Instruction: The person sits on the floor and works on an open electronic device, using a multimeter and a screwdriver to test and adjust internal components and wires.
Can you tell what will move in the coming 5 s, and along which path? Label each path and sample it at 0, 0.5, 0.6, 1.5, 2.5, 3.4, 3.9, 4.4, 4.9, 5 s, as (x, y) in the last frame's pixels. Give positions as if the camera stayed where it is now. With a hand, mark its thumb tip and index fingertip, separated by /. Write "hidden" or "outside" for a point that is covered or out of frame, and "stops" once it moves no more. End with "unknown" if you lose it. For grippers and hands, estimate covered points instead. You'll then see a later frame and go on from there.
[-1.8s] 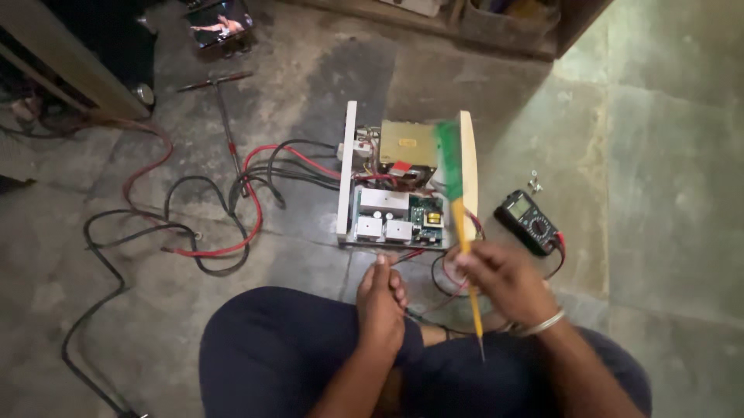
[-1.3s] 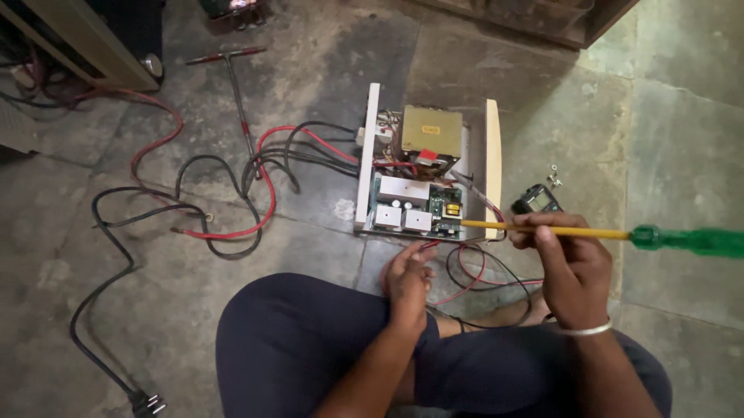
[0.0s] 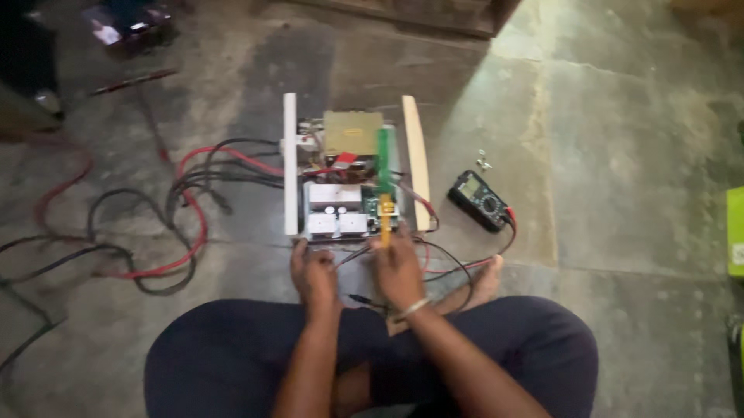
screwdriver with green handle and yellow shaft: (385, 211) (363, 206) (362, 205) (362, 209) (363, 212) (386, 215) (549, 279) (537, 290) (525, 292) (519, 295)
left hand: (321, 250)/(304, 236) (336, 250)/(316, 228) (337, 249)/(320, 225) (338, 251)/(311, 230) (338, 252)/(314, 228) (347, 238)/(350, 236) (364, 245)/(366, 240) (367, 245)/(370, 242) stops
right hand: (376, 246)/(375, 241) (361, 241)/(356, 247) (360, 240)/(357, 244) (360, 244)/(359, 248) (362, 248)/(361, 249) (383, 243)/(378, 240) (473, 260)/(457, 255) (457, 270)/(445, 262) (445, 277)/(434, 267) (441, 279)/(431, 270)

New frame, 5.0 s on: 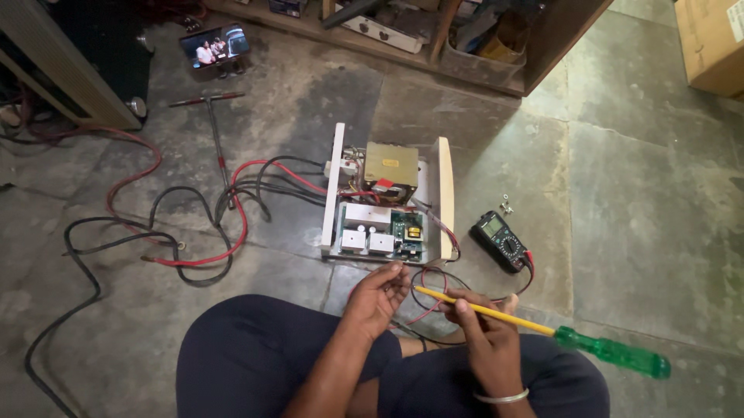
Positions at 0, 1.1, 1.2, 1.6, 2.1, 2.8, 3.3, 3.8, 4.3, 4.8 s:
screwdriver with green handle and yellow shaft: (536, 326) (549, 329) (547, 329) (551, 329) (544, 332) (529, 326) (511, 321) (501, 322) (500, 322) (486, 317)
left hand: (395, 269)/(399, 267) (392, 269)/(396, 264) (391, 267)/(396, 263) (393, 268)/(398, 263) (389, 265)/(395, 262) (404, 268)/(410, 269) (403, 272)/(409, 269) (407, 274)/(410, 266) (408, 276)/(415, 264) (413, 279)/(420, 266)
right hand: (462, 303)/(453, 295) (481, 297)/(467, 286) (479, 297)/(467, 286) (481, 298)/(470, 287) (476, 299)/(464, 286) (461, 294)/(458, 284) (446, 288)/(446, 279) (442, 290)/(439, 280) (443, 290)/(442, 279) (437, 286)/(438, 278)

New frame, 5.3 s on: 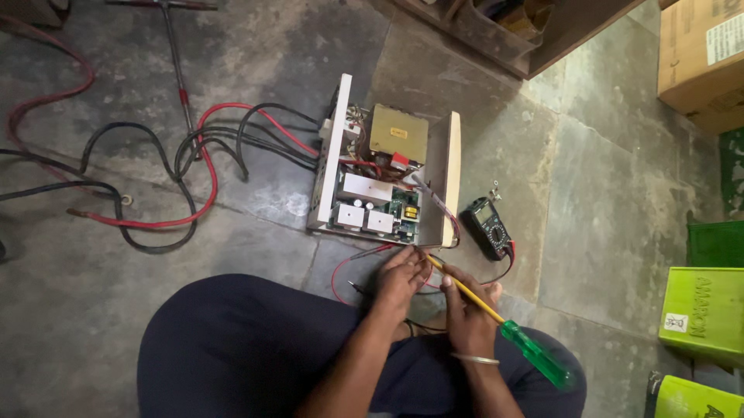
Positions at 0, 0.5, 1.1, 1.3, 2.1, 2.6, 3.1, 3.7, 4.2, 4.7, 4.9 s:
screwdriver with green handle and yellow shaft: (495, 316) (493, 313) (495, 297) (500, 282) (509, 228) (504, 238) (491, 233) (493, 229) (492, 232) stops
left hand: (411, 265)/(414, 247) (415, 260)/(411, 245) (417, 261)/(418, 244) (418, 261)/(419, 244) (404, 255)/(406, 246) (455, 253)/(455, 244) (467, 248)/(471, 237) (474, 244)/(476, 239) (476, 245)/(481, 231) (473, 241)/(474, 233) (476, 248)/(477, 234)
right hand: (448, 280)/(447, 269) (447, 278)/(446, 267) (447, 271)/(446, 261) (447, 262)/(448, 252) (463, 232)/(465, 225) (461, 237)/(468, 241) (468, 239)/(472, 230) (478, 241)/(478, 226) (478, 234)/(487, 228) stops

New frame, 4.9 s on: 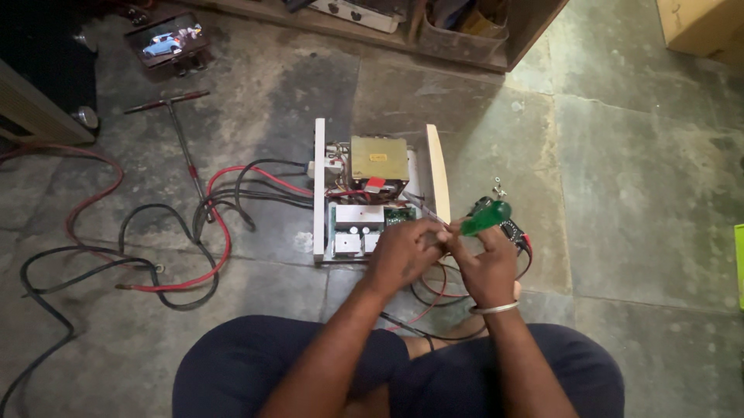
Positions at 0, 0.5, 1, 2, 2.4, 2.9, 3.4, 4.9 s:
screwdriver with green handle and yellow shaft: (459, 230) (468, 223) (465, 226) (495, 229) (489, 235) (477, 243) (476, 243) (468, 245)
left hand: (445, 248)/(445, 234) (445, 240)/(436, 221) (377, 266)/(385, 249) (397, 291)/(401, 293) (369, 270)/(371, 271) (363, 262)/(341, 250) (374, 267)/(371, 263) (372, 267)/(369, 260)
right hand: (442, 234)/(454, 225) (452, 228)/(460, 223) (447, 224)/(461, 227) (468, 234)/(463, 233) (459, 241)/(450, 239) (450, 249)/(441, 244) (450, 248)/(442, 243) (444, 250)/(437, 246)

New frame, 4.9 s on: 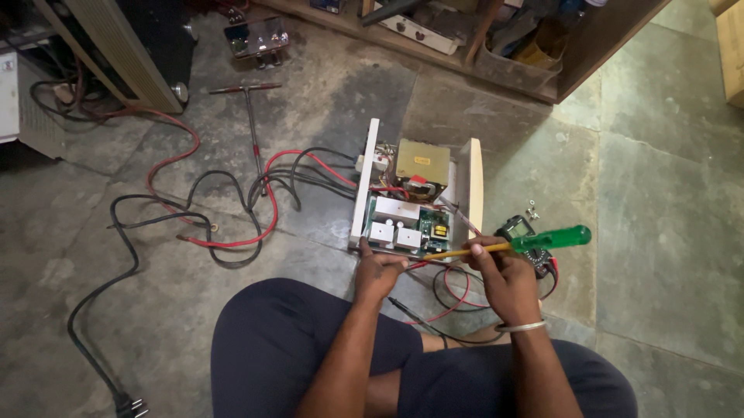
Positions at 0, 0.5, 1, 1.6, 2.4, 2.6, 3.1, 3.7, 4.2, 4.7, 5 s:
screwdriver with green handle and yellow shaft: (501, 247) (509, 245) (503, 245) (510, 243) (510, 242) (511, 243) (503, 244) (487, 246) (481, 248) (465, 255) (462, 255)
left hand: (404, 263)/(402, 256) (396, 256)/(397, 249) (388, 247)/(389, 244) (384, 244)/(387, 242) (381, 236)/(384, 236) (377, 236)/(380, 231) (372, 235)/(377, 234) (372, 238)/(378, 239) (372, 247)/(380, 243) (377, 255)/(377, 247) (380, 253)/(376, 248)
right hand: (478, 248)/(471, 245) (485, 244)/(477, 240) (480, 242)/(471, 237) (489, 238)/(476, 234) (492, 238)/(480, 233) (496, 237)/(484, 232) (483, 240)/(473, 234) (465, 242)/(457, 235) (460, 244)/(454, 239) (441, 252)/(436, 247) (437, 252)/(432, 247)

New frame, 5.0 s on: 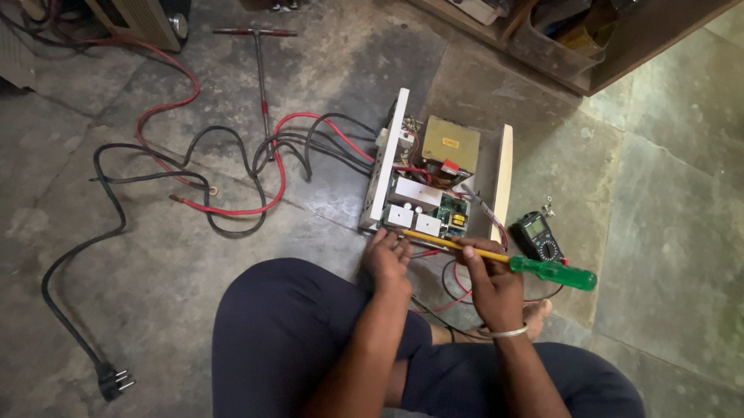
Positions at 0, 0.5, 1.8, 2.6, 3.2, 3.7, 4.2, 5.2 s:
screwdriver with green handle and yellow shaft: (495, 257) (485, 258) (470, 252) (454, 237) (445, 227) (425, 229) (414, 220) (418, 205)
left hand: (391, 236)/(385, 229) (395, 240)/(383, 230) (391, 244)/(387, 227) (389, 242)/(377, 216) (387, 241)/(377, 219) (378, 224)/(384, 221) (374, 223)/(386, 222) (379, 221)/(383, 216)
right hand: (468, 250)/(461, 243) (460, 252)/(454, 246) (443, 249)/(440, 240) (433, 241)/(432, 232) (433, 235)/(434, 223) (412, 240)/(425, 238) (400, 235)/(423, 236) (407, 218)/(411, 208)

